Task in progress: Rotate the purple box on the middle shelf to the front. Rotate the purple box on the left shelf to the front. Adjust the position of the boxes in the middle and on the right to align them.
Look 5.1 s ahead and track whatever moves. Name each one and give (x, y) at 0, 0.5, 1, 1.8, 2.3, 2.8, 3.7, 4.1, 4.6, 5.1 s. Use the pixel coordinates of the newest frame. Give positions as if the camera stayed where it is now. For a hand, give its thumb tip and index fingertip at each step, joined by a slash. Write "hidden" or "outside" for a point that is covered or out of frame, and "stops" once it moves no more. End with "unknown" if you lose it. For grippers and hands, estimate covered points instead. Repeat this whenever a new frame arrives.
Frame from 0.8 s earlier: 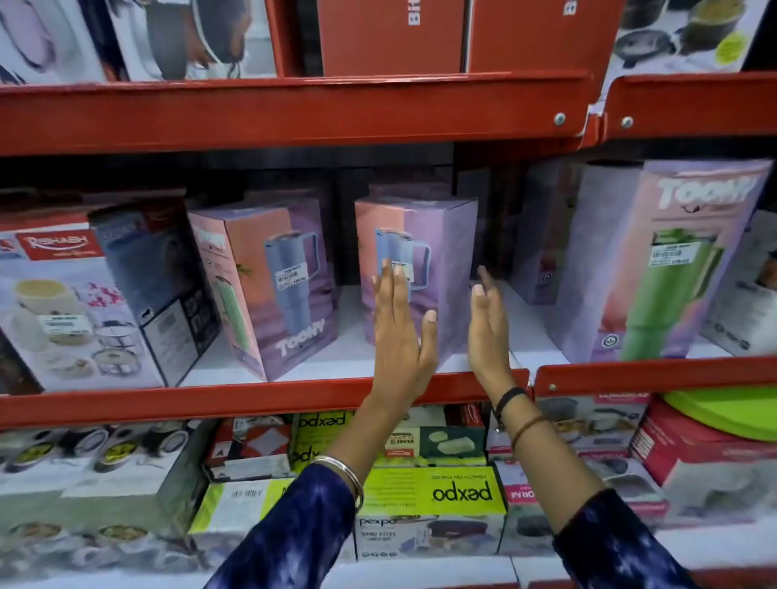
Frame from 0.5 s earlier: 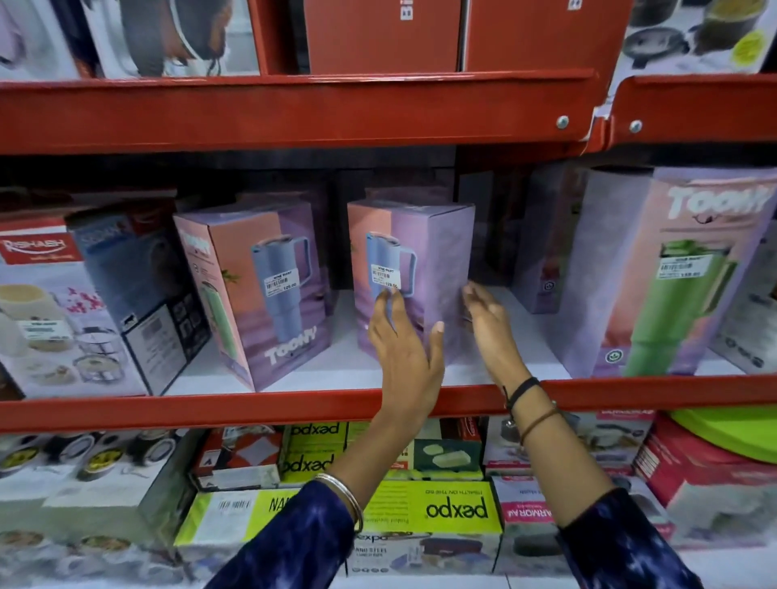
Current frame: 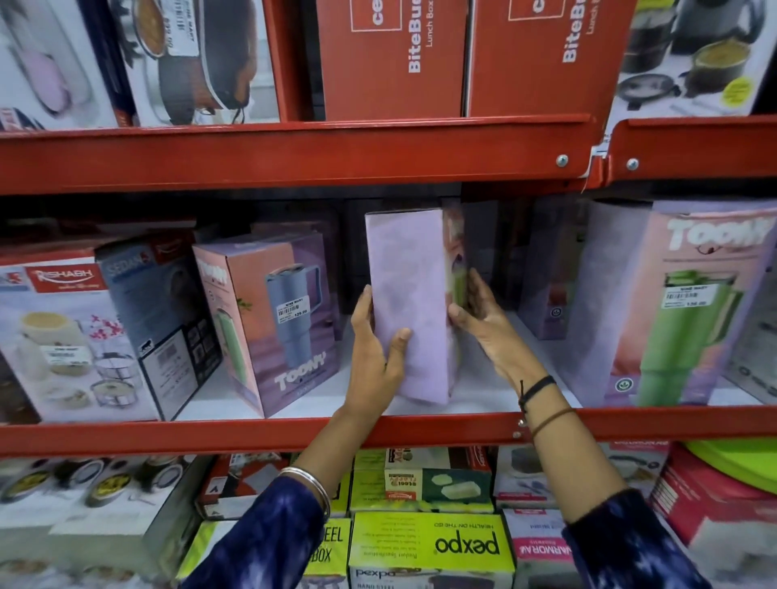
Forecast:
purple Toony tumbler box: (415, 304) (429, 304) (428, 314) stops
purple Toony tumbler box: (268, 323) (268, 323) (268, 323) (268, 323) (265, 320) (276, 304) (266, 315) (260, 323) (245, 333) (246, 336)
left hand: (406, 326)/(374, 286) (408, 322)/(374, 278) (393, 329)/(377, 293) (196, 336)/(187, 310) (222, 329)/(232, 311) (203, 315)/(237, 302) (165, 314)/(217, 295) (172, 332)/(207, 307) (147, 360)/(186, 321) (166, 369)/(181, 335)
right hand: (441, 311)/(461, 269) (464, 310)/(480, 283) (464, 321)/(475, 309) (260, 354)/(286, 325) (247, 366)/(272, 337) (236, 340)/(323, 304) (303, 349)/(317, 299) (308, 332)/(323, 317) (349, 343)/(319, 345) (347, 366)/(317, 358)

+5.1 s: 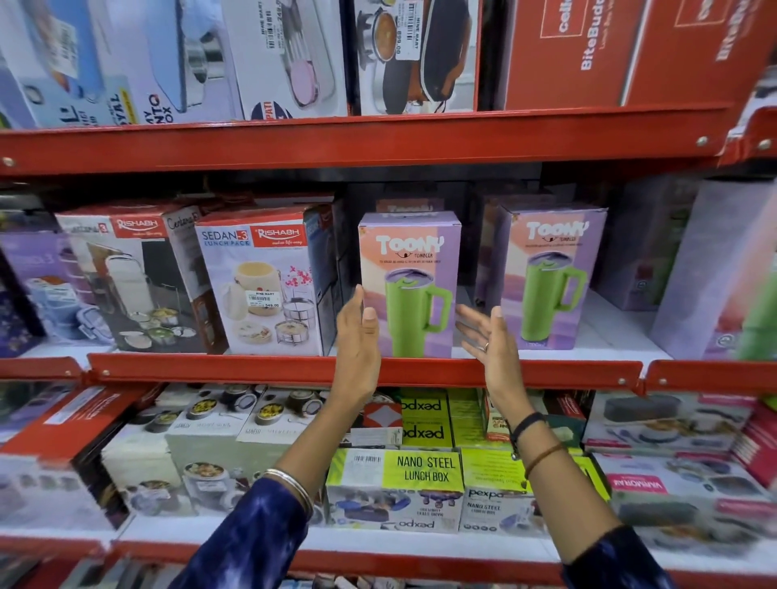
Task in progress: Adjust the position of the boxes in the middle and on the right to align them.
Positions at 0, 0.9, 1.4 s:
left hand: (370, 305)/(360, 284) (511, 282)/(503, 271) (498, 302)/(495, 287)
right hand: (496, 311)/(459, 308) (620, 290)/(584, 282) (645, 308)/(590, 303)

